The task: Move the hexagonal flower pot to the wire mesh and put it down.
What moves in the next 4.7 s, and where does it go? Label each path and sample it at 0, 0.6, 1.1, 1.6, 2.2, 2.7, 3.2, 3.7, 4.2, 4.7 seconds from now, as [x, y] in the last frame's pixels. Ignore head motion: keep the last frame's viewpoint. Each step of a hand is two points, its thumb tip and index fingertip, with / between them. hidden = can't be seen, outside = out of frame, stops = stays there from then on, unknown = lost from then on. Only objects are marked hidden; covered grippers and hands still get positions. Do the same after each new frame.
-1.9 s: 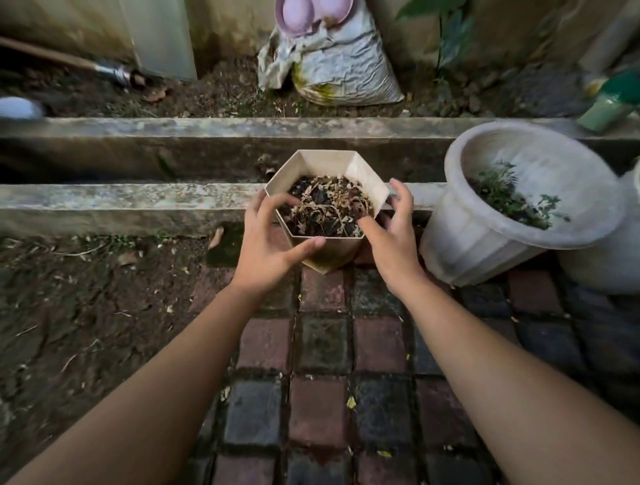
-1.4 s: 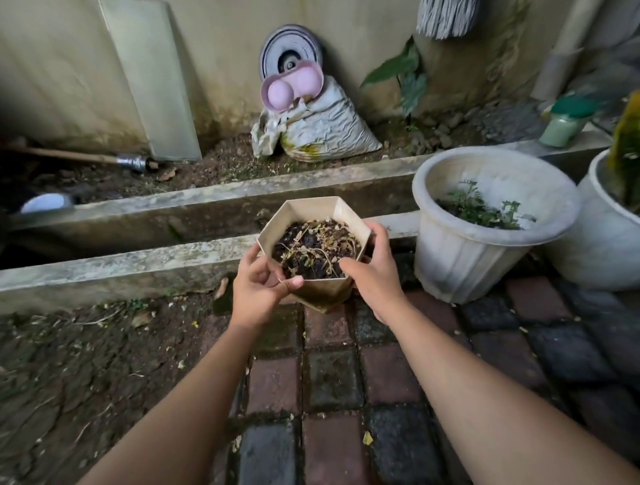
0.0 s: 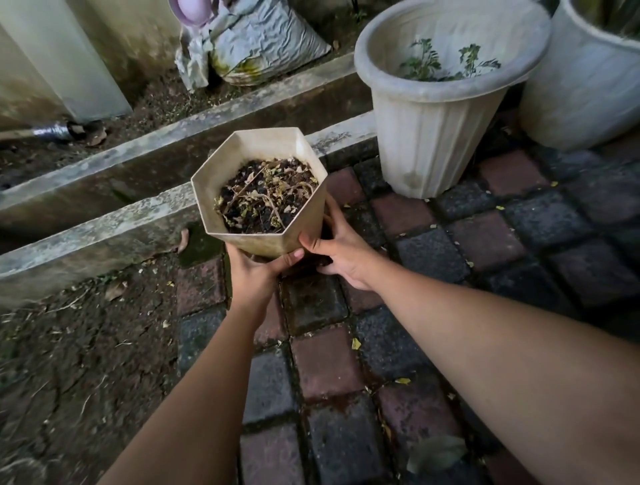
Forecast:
left hand: [303, 254]/[249, 219] outside unknown
right hand: [295, 238]/[318, 192] outside unknown

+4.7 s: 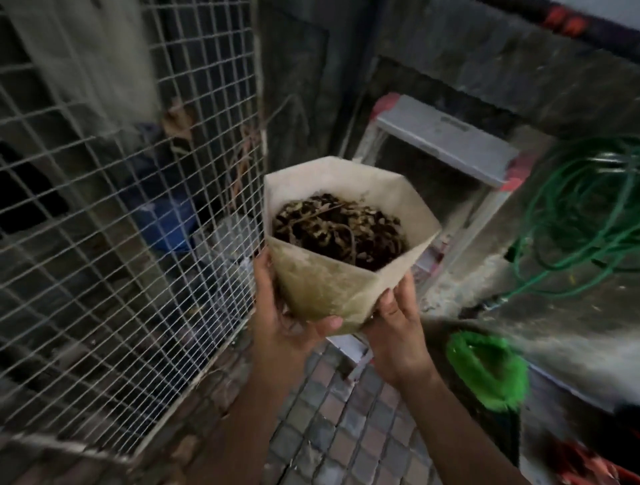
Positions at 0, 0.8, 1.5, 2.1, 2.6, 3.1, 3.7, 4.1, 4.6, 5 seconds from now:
beige hexagonal flower pot: [342, 243] [263, 323] [261, 333] [258, 331] [250, 327] [251, 321] stops
left hand: [347, 317]/[275, 237] [270, 354]/[238, 338] [280, 360]/[252, 345] [267, 361]/[247, 342] [259, 355]/[242, 339] [243, 333]/[236, 324] [248, 333]/[240, 321] [253, 330]/[243, 324] [255, 334]/[249, 328] [257, 335]/[252, 329]
right hand: [368, 284]/[384, 247] [276, 344]/[278, 330] [278, 355]/[282, 334] [272, 356]/[277, 339] [271, 334]/[272, 332] [270, 327]/[271, 314] [265, 331]/[275, 315] [269, 326]/[269, 311] stops

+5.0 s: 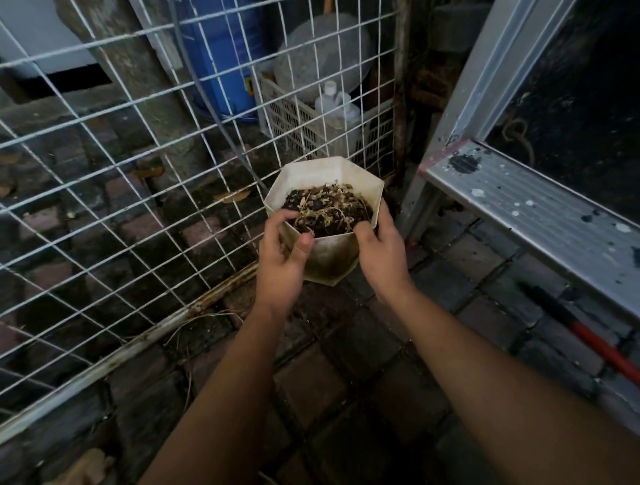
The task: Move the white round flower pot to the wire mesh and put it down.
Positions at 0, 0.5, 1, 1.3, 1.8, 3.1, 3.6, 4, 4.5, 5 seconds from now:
left hand: [313, 231]/[302, 214] outside unknown
right hand: [359, 225]/[372, 195] [254, 48]/outside unknown

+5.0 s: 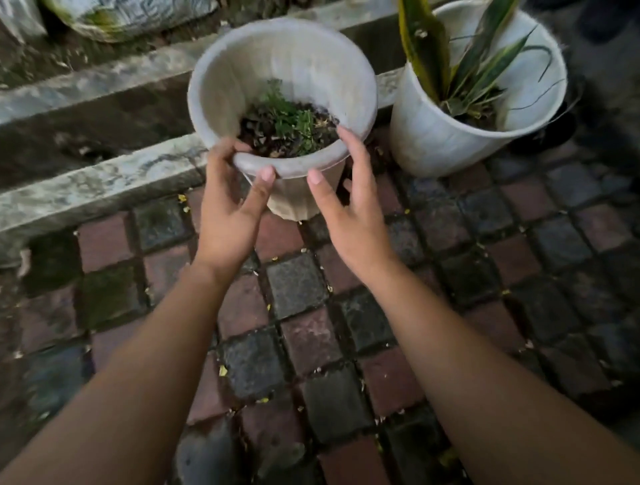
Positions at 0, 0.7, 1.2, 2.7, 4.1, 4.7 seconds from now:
white round ribbed flower pot: [284, 120] [282, 125] [276, 133] hidden hidden hidden
left hand: [268, 169]/[246, 150] [273, 149]/[240, 126] [273, 164]/[240, 149] unknown

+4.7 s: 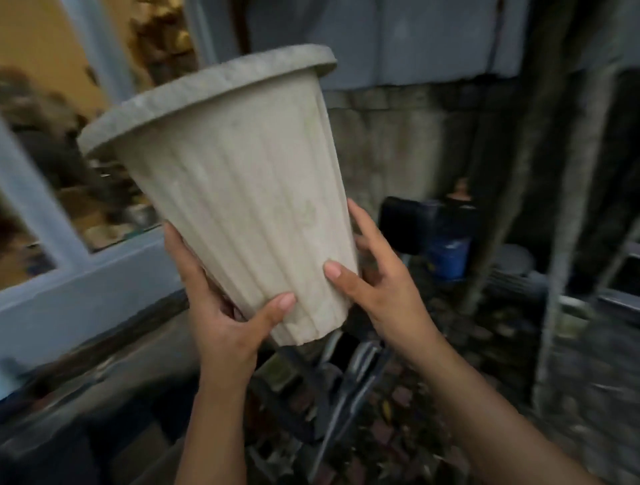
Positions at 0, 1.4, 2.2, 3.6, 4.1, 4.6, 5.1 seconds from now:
white round ribbed flower pot: [245, 190] outside outside [585, 335] [583, 339] [607, 341] [607, 338]
left hand: [295, 290]/[180, 217] outside outside [602, 357]/[566, 344] [593, 358]/[557, 352] [580, 344]/[573, 334] [587, 348]/[575, 336]
right hand: [323, 265]/[344, 199] outside outside [596, 354]/[590, 347] [590, 350]/[581, 341] [596, 327]/[586, 318] [595, 329]/[581, 317]

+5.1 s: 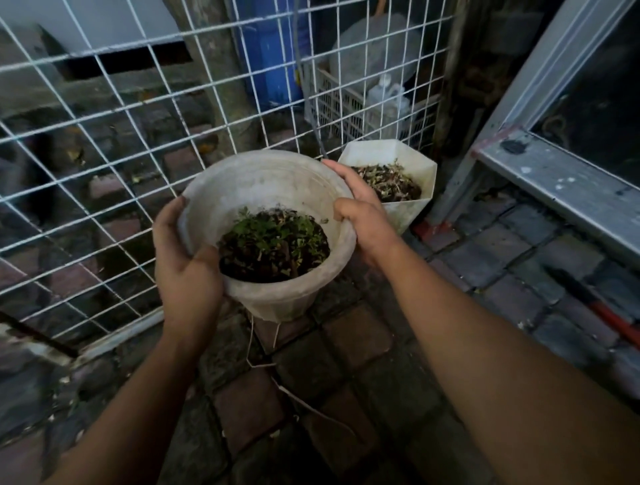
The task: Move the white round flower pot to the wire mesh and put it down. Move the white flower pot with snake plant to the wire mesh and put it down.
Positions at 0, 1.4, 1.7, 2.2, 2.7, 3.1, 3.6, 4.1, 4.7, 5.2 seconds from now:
left hand: [209, 253]/[185, 200] [215, 250]/[179, 202] [236, 256]/[191, 207] [150, 103]/[120, 109] unknown
right hand: [335, 214]/[321, 168] [323, 188]/[303, 158] [326, 183]/[305, 152] [249, 104]/[243, 20] unknown

